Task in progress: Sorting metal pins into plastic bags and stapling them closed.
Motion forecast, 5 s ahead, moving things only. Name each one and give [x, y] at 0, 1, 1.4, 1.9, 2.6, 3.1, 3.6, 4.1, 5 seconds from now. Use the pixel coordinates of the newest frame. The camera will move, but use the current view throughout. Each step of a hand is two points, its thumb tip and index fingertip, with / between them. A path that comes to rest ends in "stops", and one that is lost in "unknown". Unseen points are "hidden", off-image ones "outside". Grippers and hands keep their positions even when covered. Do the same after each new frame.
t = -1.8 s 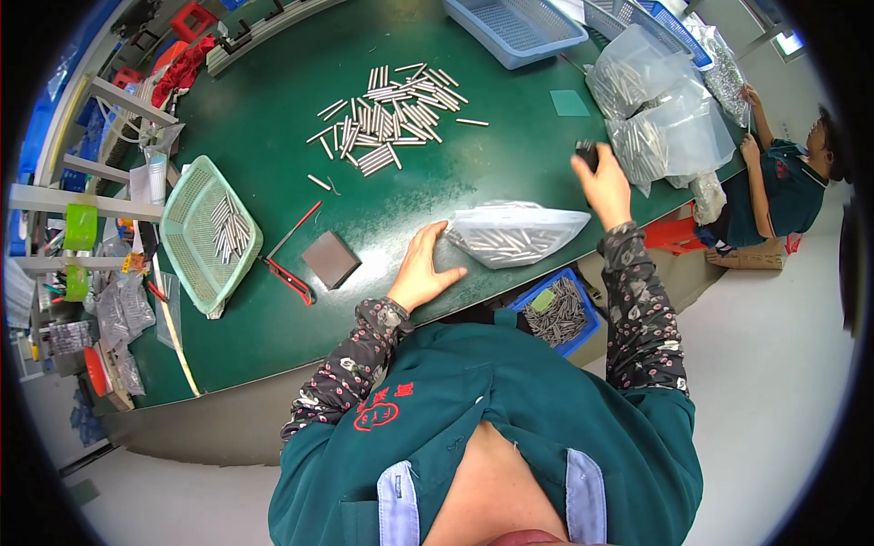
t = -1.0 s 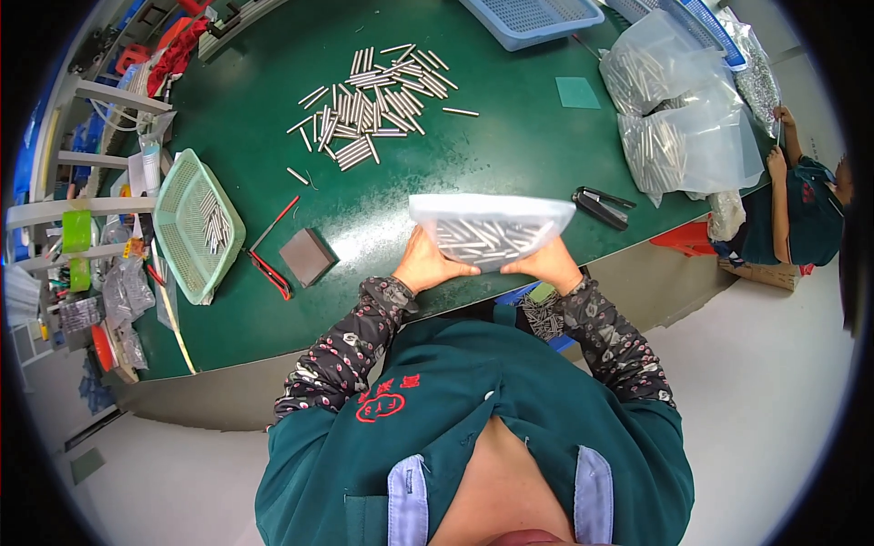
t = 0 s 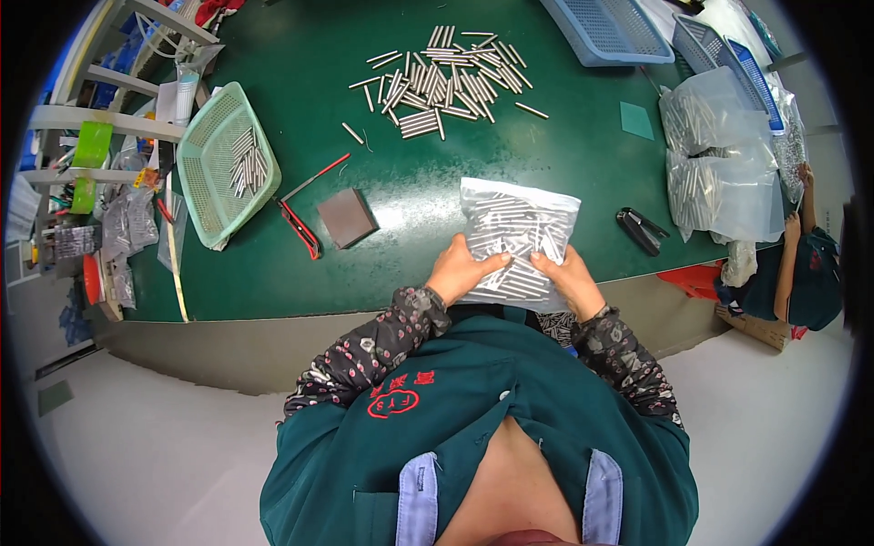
clear bag of metal pins with white label: [516, 243] [485, 251] [476, 254] [481, 247] [550, 220] stops
frosted plastic bag of metal pins: [699, 195] [699, 195] [699, 195] [699, 195] [699, 195] [699, 195] [698, 187] [705, 201] [592, 258]
blue basket of metal pins: [557, 329] [557, 329] [550, 331] [585, 335] stops
left hand: [507, 258]/[474, 243] [474, 291]/[497, 242] [474, 290]/[499, 243] [477, 294]/[502, 245] [633, 198]/[658, 177] [720, 146]/[743, 162] [711, 148]/[718, 150] [692, 174]/[694, 163] [549, 274]/[544, 270]
right hand: [533, 255]/[536, 241] [545, 387]/[546, 390] [521, 367]/[526, 368] [513, 314]/[520, 310] [637, 261]/[660, 229] [614, 214]/[630, 196] [724, 249]/[735, 226] [750, 250]/[755, 253] [677, 288]/[683, 285]

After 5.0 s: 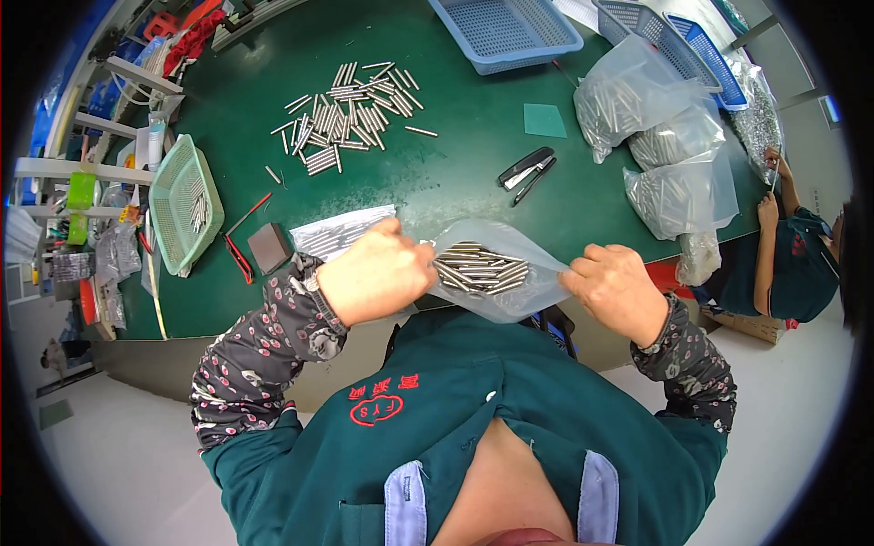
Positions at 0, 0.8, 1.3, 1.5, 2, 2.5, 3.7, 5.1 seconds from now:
left hand: [410, 289]/[405, 286] [399, 293]/[401, 283] [398, 290]/[396, 284] [404, 290]/[402, 287] [419, 272]/[426, 272] [416, 230]/[415, 240] [417, 232]/[426, 243] [420, 228]/[426, 247]
right hand: [578, 295]/[584, 292] [574, 288]/[585, 289] [535, 299]/[545, 245] [537, 280]/[539, 275] [549, 271]/[541, 273] [538, 230]/[535, 238] [550, 242]/[541, 248] [544, 228]/[548, 251]

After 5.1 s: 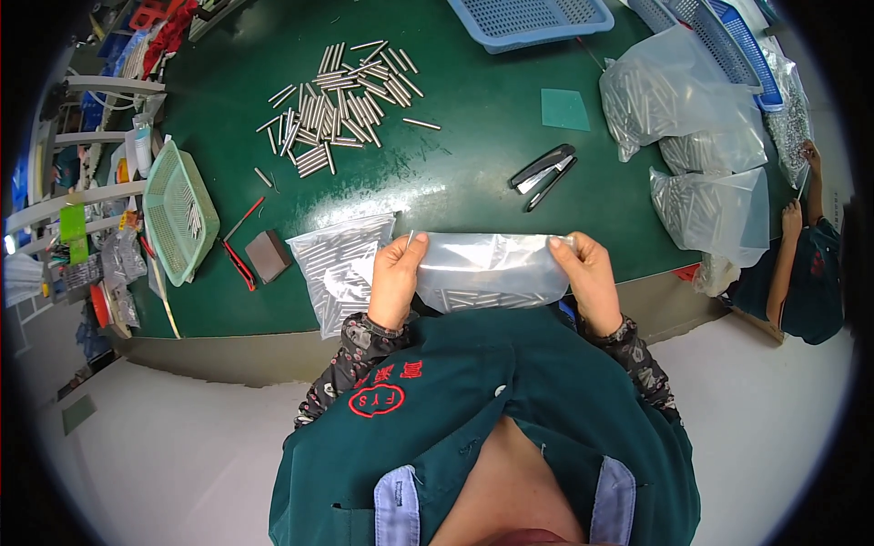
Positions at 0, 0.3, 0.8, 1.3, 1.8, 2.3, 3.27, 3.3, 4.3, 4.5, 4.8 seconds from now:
left hand: [422, 238]/[429, 257] [415, 239]/[422, 259] [416, 244]/[407, 236] [414, 266]/[422, 257] [418, 277]/[417, 256] [414, 275]/[415, 261] [409, 269]/[413, 272] [409, 270]/[415, 274] [419, 293]/[422, 273] [416, 288]/[417, 276] [420, 284]/[422, 271]
right hand: [558, 241]/[561, 265] [558, 244]/[569, 273] [575, 246]/[577, 253] [573, 258]/[558, 257] [572, 272]/[560, 251] [575, 275]/[566, 259] [574, 269]/[566, 273] [574, 269]/[565, 273] [571, 286]/[561, 271] [572, 284]/[565, 273] [560, 281]/[553, 275]

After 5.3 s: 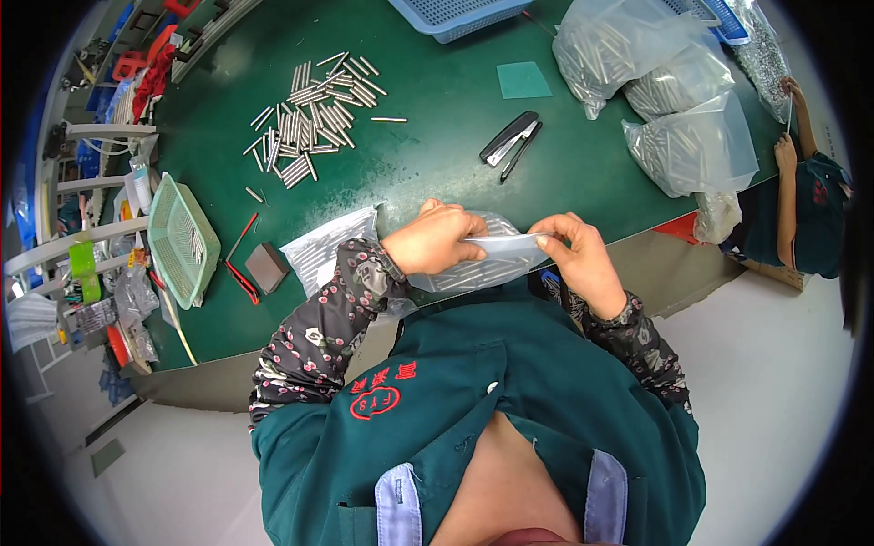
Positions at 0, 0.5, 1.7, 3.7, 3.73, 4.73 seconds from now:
black stapler: [511, 143] [508, 146] [545, 199] [452, 211] [452, 211] [446, 223]
left hand: [477, 260]/[479, 245] [477, 254]/[474, 241] [492, 247]/[493, 231] [404, 259]/[411, 243] [405, 260]/[411, 243] [417, 255]/[413, 254]
right hand: [541, 240]/[534, 232] [489, 143]/[541, 114] [526, 167]/[549, 175] [437, 178]/[466, 184] [438, 178]/[467, 184] [439, 191]/[465, 195]

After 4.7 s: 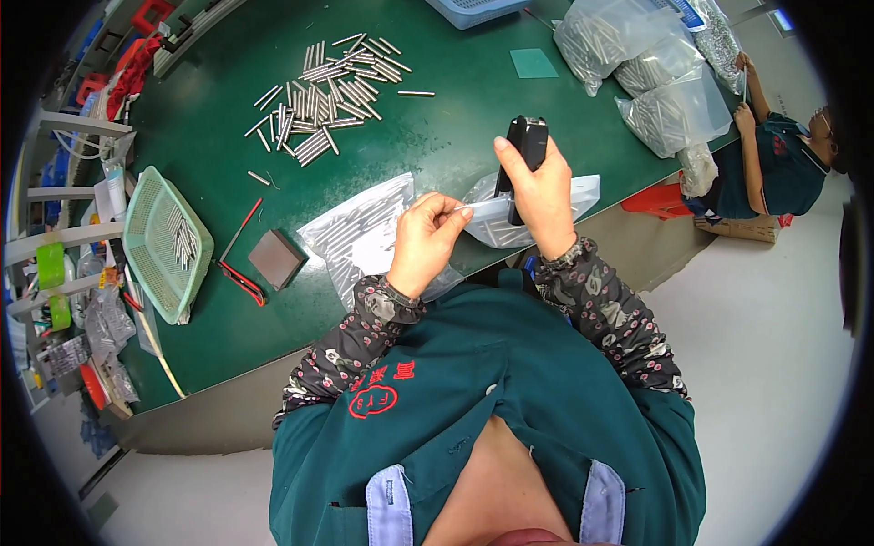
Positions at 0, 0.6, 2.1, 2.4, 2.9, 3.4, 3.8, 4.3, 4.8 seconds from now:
black stapler: [523, 161] [516, 157] [466, 157] [555, 112] [570, 130] [559, 135] [571, 128] [547, 135] [485, 169]
frosted plastic bag of metal pins: [522, 212] [521, 212] [534, 206] [516, 210] [512, 211] [514, 210] [512, 212] [502, 216] [538, 206]
left hand: [468, 214]/[460, 216] [460, 221]/[453, 214] [486, 230]/[453, 217] [477, 237]/[454, 208] [445, 215]/[446, 221] [453, 226]/[450, 219] [430, 295]/[424, 293] [454, 231]/[444, 221] [460, 223]/[450, 220]
right hand: [500, 140]/[514, 149] [486, 139]/[506, 146] [436, 150]/[455, 156] [554, 72]/[543, 88] [564, 141]/[575, 121] [557, 147]/[566, 123] [564, 139]/[575, 119] [533, 110]/[528, 112] [456, 166]/[475, 158]

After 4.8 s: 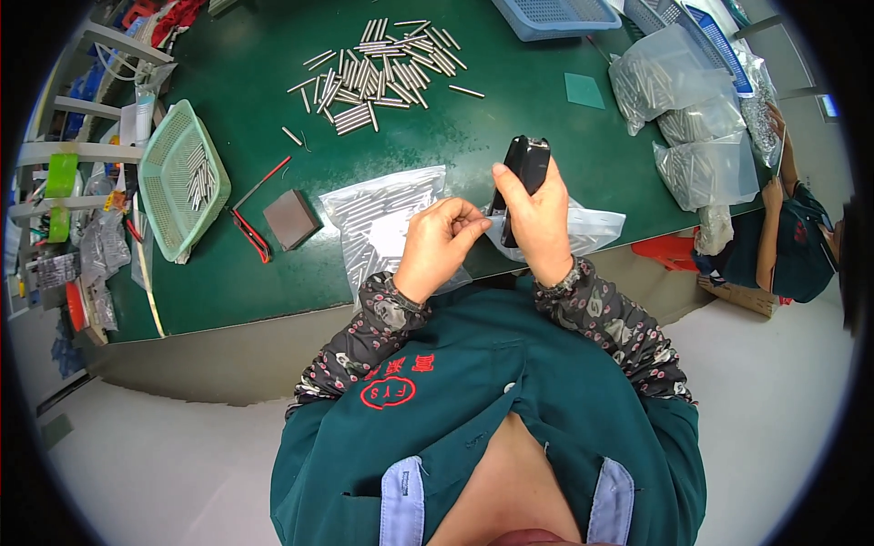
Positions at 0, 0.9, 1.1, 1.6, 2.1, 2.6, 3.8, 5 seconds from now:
black stapler: [522, 180] [513, 174] [511, 173] [619, 158] [623, 166] [619, 171] [518, 185] [579, 175]
frosted plastic bag of metal pins: [560, 228] [562, 229] [561, 226] [543, 227] [537, 230] [535, 227] [563, 232] [549, 229]
left hand: [484, 226]/[475, 221] [500, 244]/[480, 224] [503, 249]/[481, 224] [489, 238]/[478, 224] [476, 230]/[467, 229] [481, 234]/[475, 228] [508, 252]/[489, 224] [527, 181]/[524, 164]
right hand: [496, 171]/[514, 167] [488, 160]/[503, 167] [484, 162]/[501, 167] [612, 131]/[612, 141] [639, 144]/[608, 135] [628, 148]/[612, 138] [495, 165]/[509, 177] [586, 162]/[570, 166]

